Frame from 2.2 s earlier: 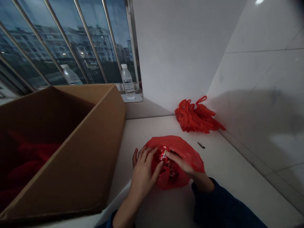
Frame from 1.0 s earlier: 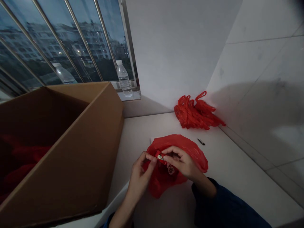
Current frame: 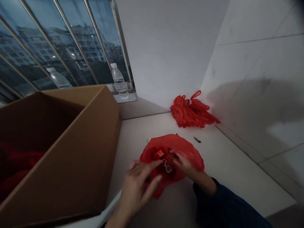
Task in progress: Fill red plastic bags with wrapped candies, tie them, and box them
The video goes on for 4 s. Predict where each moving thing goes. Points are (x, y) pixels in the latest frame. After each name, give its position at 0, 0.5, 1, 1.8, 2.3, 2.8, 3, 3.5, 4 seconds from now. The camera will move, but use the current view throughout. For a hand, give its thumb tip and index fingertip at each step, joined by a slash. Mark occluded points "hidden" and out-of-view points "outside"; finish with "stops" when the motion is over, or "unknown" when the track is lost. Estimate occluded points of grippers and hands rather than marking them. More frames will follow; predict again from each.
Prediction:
red plastic bag with candies: (172, 158) (169, 158) (162, 154) (167, 150) (162, 152) (157, 156) (157, 157) (158, 145) (163, 151)
left hand: (159, 176)/(161, 164) (143, 181)/(147, 180) (115, 120)/(110, 116) (166, 137)/(154, 118) (159, 135)/(159, 124) (156, 129)/(161, 125) (157, 130)/(158, 127) (140, 124)/(139, 122) (158, 151)/(147, 135)
right hand: (168, 156)/(167, 155) (192, 167)/(196, 161) (204, 104)/(202, 107) (167, 119)/(161, 121) (167, 121)/(161, 125) (167, 131)/(166, 133) (163, 134)/(165, 137) (181, 152)/(187, 153) (174, 150)/(172, 132)

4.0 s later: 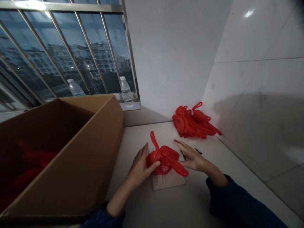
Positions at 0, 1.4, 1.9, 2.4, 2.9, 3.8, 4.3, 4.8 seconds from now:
left hand: (158, 160)/(149, 143) (161, 159)/(157, 147) (166, 160)/(162, 148) stops
right hand: (175, 161)/(173, 142) (161, 168)/(162, 145) (161, 170)/(161, 150) (162, 170)/(161, 150) (161, 170)/(161, 150) (162, 169)/(161, 151) (162, 168)/(161, 150) (162, 169)/(163, 149)

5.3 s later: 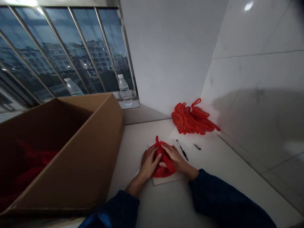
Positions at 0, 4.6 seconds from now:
right hand: (161, 163)/(161, 145) (211, 101)/(205, 100)

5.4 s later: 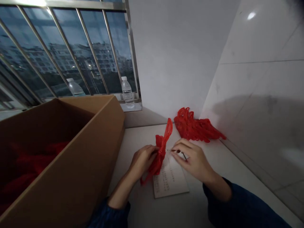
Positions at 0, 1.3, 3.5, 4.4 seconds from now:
red plastic bag with candies: (157, 155) (166, 163) (170, 166) (170, 169)
left hand: (156, 154)/(161, 151) (160, 156)/(162, 158) (160, 162)/(157, 167) (150, 174)/(151, 161)
right hand: (174, 150)/(173, 149) (172, 156)/(173, 157) (182, 185)/(172, 162) unknown

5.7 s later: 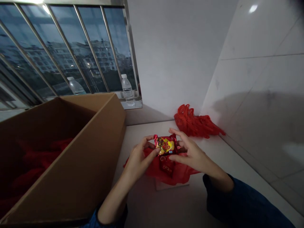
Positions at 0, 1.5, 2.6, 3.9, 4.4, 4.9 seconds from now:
red and yellow snack packet: (165, 145) (166, 146) (167, 150) (160, 157) hidden hidden
left hand: (159, 148)/(157, 138) (155, 143)/(154, 144) (154, 143)/(153, 148) (148, 171)/(155, 149) (148, 175)/(155, 150) (156, 162)/(157, 148)
right hand: (171, 156)/(170, 130) (176, 140)/(169, 135) (177, 140)/(178, 147) (166, 150)/(164, 153) (168, 171)/(167, 164) (166, 151)/(168, 154)

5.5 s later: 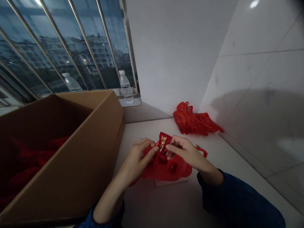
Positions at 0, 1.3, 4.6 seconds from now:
left hand: (158, 147)/(157, 153) (161, 148)/(159, 155) (160, 159)/(157, 159)
right hand: (167, 146)/(170, 149) (170, 141)/(169, 144) (164, 161)/(162, 157)

